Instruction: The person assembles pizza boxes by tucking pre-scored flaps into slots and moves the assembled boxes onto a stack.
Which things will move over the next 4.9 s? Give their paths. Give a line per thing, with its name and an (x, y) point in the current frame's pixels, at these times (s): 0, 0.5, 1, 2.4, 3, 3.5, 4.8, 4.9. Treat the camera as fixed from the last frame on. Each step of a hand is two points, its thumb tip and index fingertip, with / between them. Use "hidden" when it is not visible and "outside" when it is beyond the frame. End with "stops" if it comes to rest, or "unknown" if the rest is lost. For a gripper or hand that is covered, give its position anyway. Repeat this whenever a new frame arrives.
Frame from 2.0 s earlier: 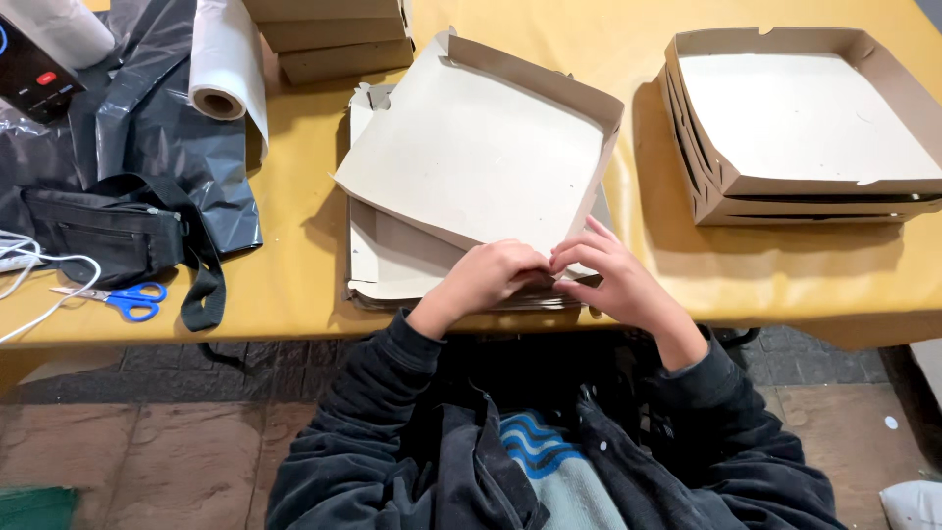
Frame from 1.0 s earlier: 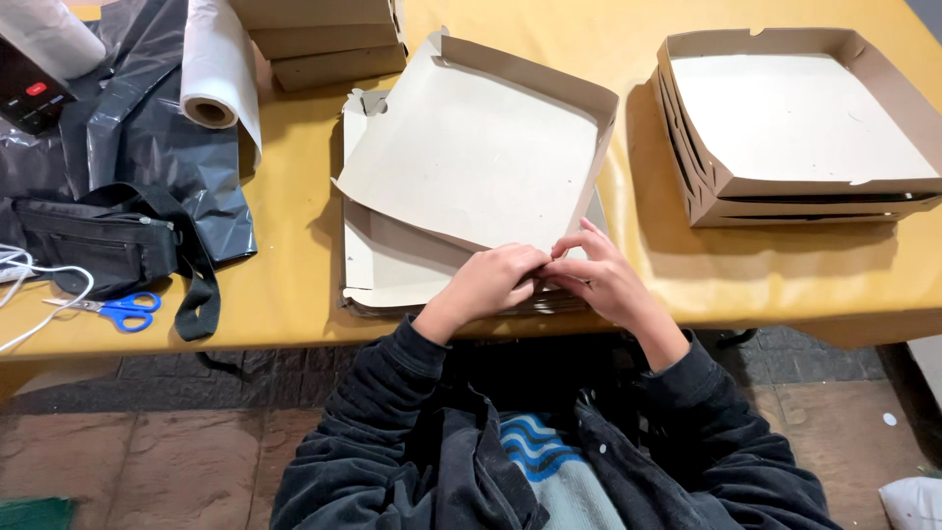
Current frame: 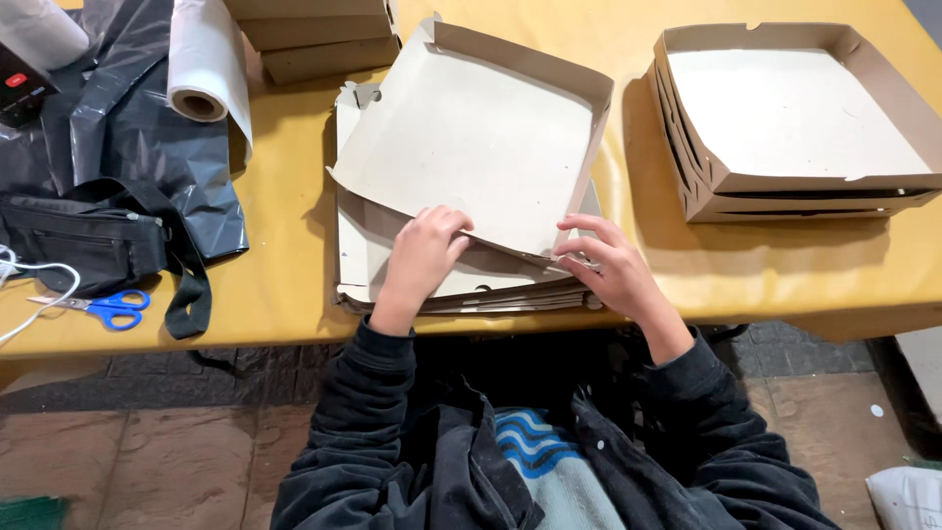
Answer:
brown cardboard pizza box tray: (475, 143) (478, 144) (481, 146) (484, 173) (486, 173) (492, 171) stops
left hand: (468, 241)/(468, 235) (471, 238)/(472, 236) (436, 237)/(440, 236) (507, 316)/(530, 300) (509, 295)/(507, 289) (518, 296)/(518, 289) (462, 279)/(460, 262) (451, 272)/(448, 259)
right hand: (559, 261)/(553, 252) (558, 259)/(553, 252) (559, 269)/(568, 239) (582, 243)/(591, 211) (527, 318)/(521, 305) (531, 301)/(525, 297) (518, 304)/(525, 292) (527, 300)/(534, 291)

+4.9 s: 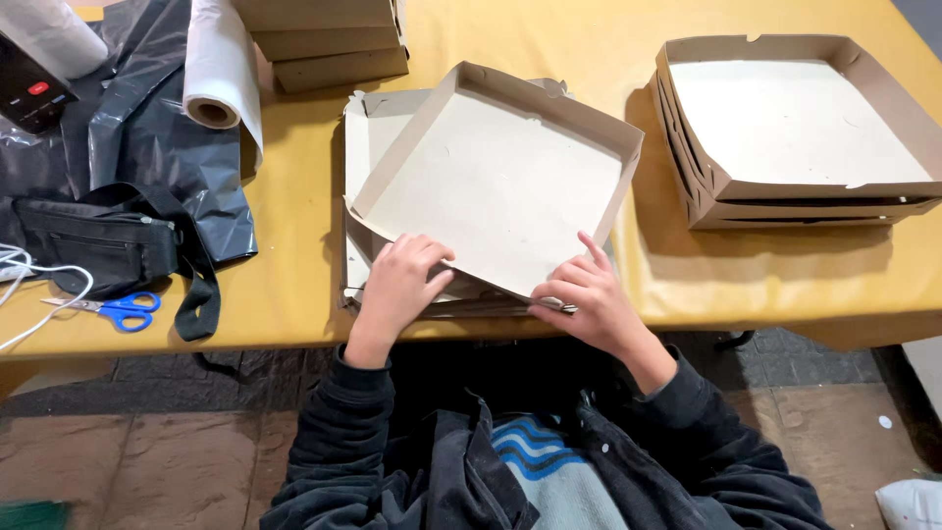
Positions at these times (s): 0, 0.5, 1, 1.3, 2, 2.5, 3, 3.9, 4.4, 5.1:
brown cardboard pizza box tray: (496, 184) (512, 183) (521, 181) (518, 186) (514, 182) (514, 183) (516, 182) (514, 171) (517, 174) (622, 106)
left hand: (454, 276)/(450, 263) (398, 263)/(412, 264) (445, 302)/(460, 295) (486, 321)/(499, 317) (507, 307)/(503, 300) (511, 316)/(506, 306) (508, 317)/(503, 303) (507, 306)/(504, 301) (500, 304)/(501, 300) (570, 264)/(564, 266)
right hand: (529, 304)/(536, 295) (584, 289)/(594, 285) (625, 250)/(628, 236) (624, 245)/(627, 221) (518, 317)/(513, 309) (519, 314)/(514, 307) (513, 307)/(510, 297) (592, 248)/(589, 247) (642, 234)/(654, 218) (757, 188)/(782, 188)

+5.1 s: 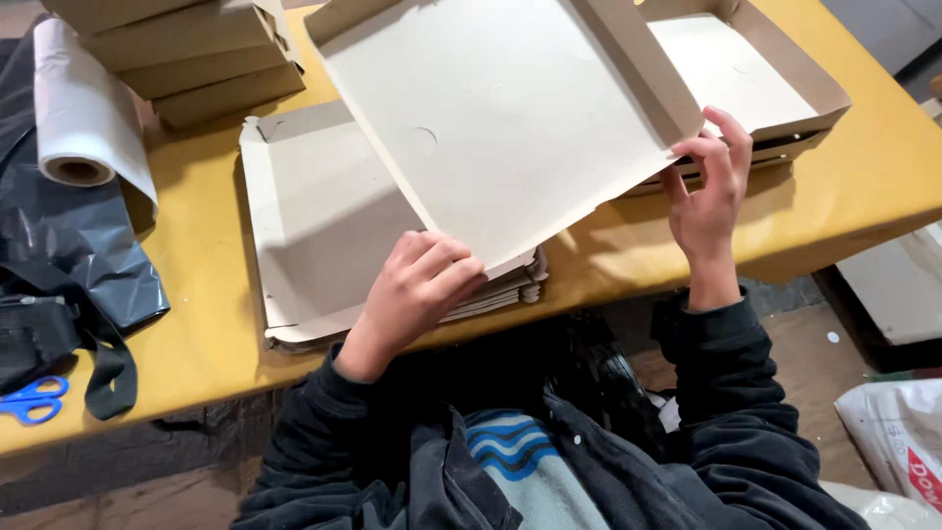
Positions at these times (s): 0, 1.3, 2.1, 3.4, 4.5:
brown cardboard pizza box tray: (497, 100) (704, 40) (690, 52) (677, 63) (677, 63)
brown cardboard pizza box tray: (346, 221) (346, 221) (346, 221) (385, 201) (392, 192)
left hand: (483, 266)/(478, 269) (637, 133)/(621, 122) (624, 153)/(620, 144) (428, 313)/(423, 294) (357, 283)/(355, 282)
right hand: (656, 155)/(677, 151) (837, 89)/(841, 81) (831, 122)/(829, 91) (518, 238)/(506, 227) (536, 227)/(520, 224)

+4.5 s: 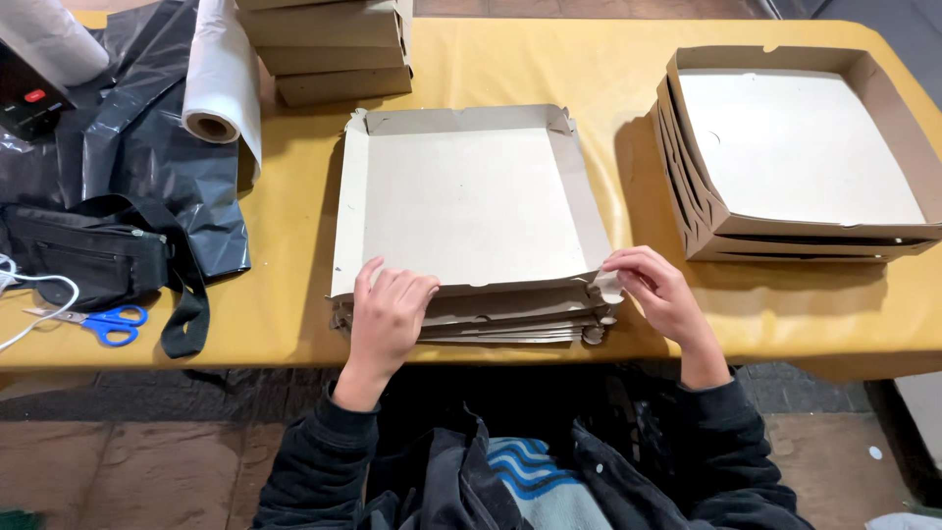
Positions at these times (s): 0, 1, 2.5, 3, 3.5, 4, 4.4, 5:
brown cardboard pizza box tray: (468, 205) (465, 204) (477, 213) (484, 190) (484, 187) stops
left hand: (437, 288)/(434, 286) (446, 293)/(442, 292) (496, 362)/(497, 359) (540, 318)/(550, 310) (533, 314)/(542, 304) (535, 313)/(539, 303) (537, 305)/(533, 299) (525, 313)/(531, 303)
right hand: (620, 272)/(605, 266) (584, 280)/(581, 280) (600, 268)/(610, 232) (571, 297)/(566, 269) (547, 318)/(541, 310) (555, 323)/(552, 314) (559, 318)/(554, 311) (544, 306)/(538, 298)

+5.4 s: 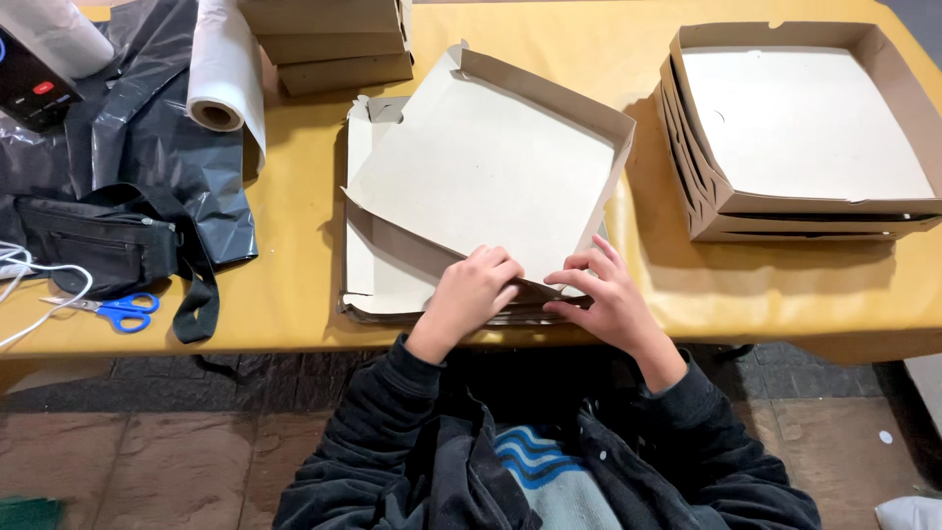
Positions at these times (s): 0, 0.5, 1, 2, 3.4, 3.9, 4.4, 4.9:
brown cardboard pizza box tray: (493, 171) (500, 183) (493, 192) (468, 183) (476, 185) (479, 189) (485, 191) (515, 193)
left hand: (515, 288)/(513, 281) (422, 275)/(426, 271) (418, 302)/(421, 298) (482, 307)/(500, 301) (500, 309)/(503, 306) (482, 303)/(481, 294) (432, 277)/(429, 274) (417, 298)/(429, 298)
right hand: (547, 300)/(549, 278) (582, 297)/(584, 290) (620, 266)/(619, 246) (539, 299)/(534, 275) (512, 312)/(508, 308) (514, 324)/(516, 300) (570, 292)/(567, 286) (622, 270)/(625, 260)

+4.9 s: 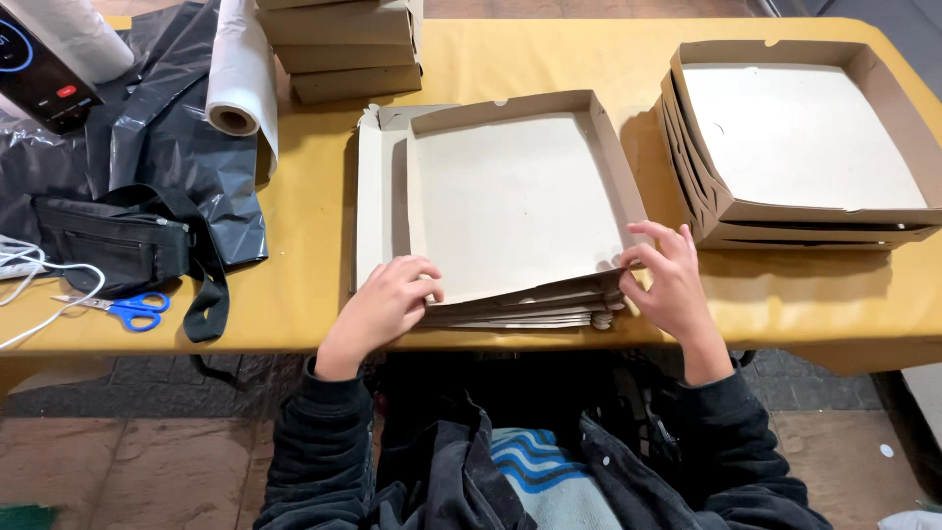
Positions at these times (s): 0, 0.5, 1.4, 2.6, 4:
brown cardboard pizza box tray: (518, 200) (515, 210) (520, 201) (507, 194) (838, 134)
left hand: (421, 302)/(433, 302) (487, 332)/(494, 336) (500, 340)/(515, 324) (479, 316)/(481, 317) (746, 224)/(743, 219)
right hand: (622, 277)/(625, 268) (579, 286)/(579, 266) (509, 324)/(514, 319) (630, 253)/(634, 241) outside

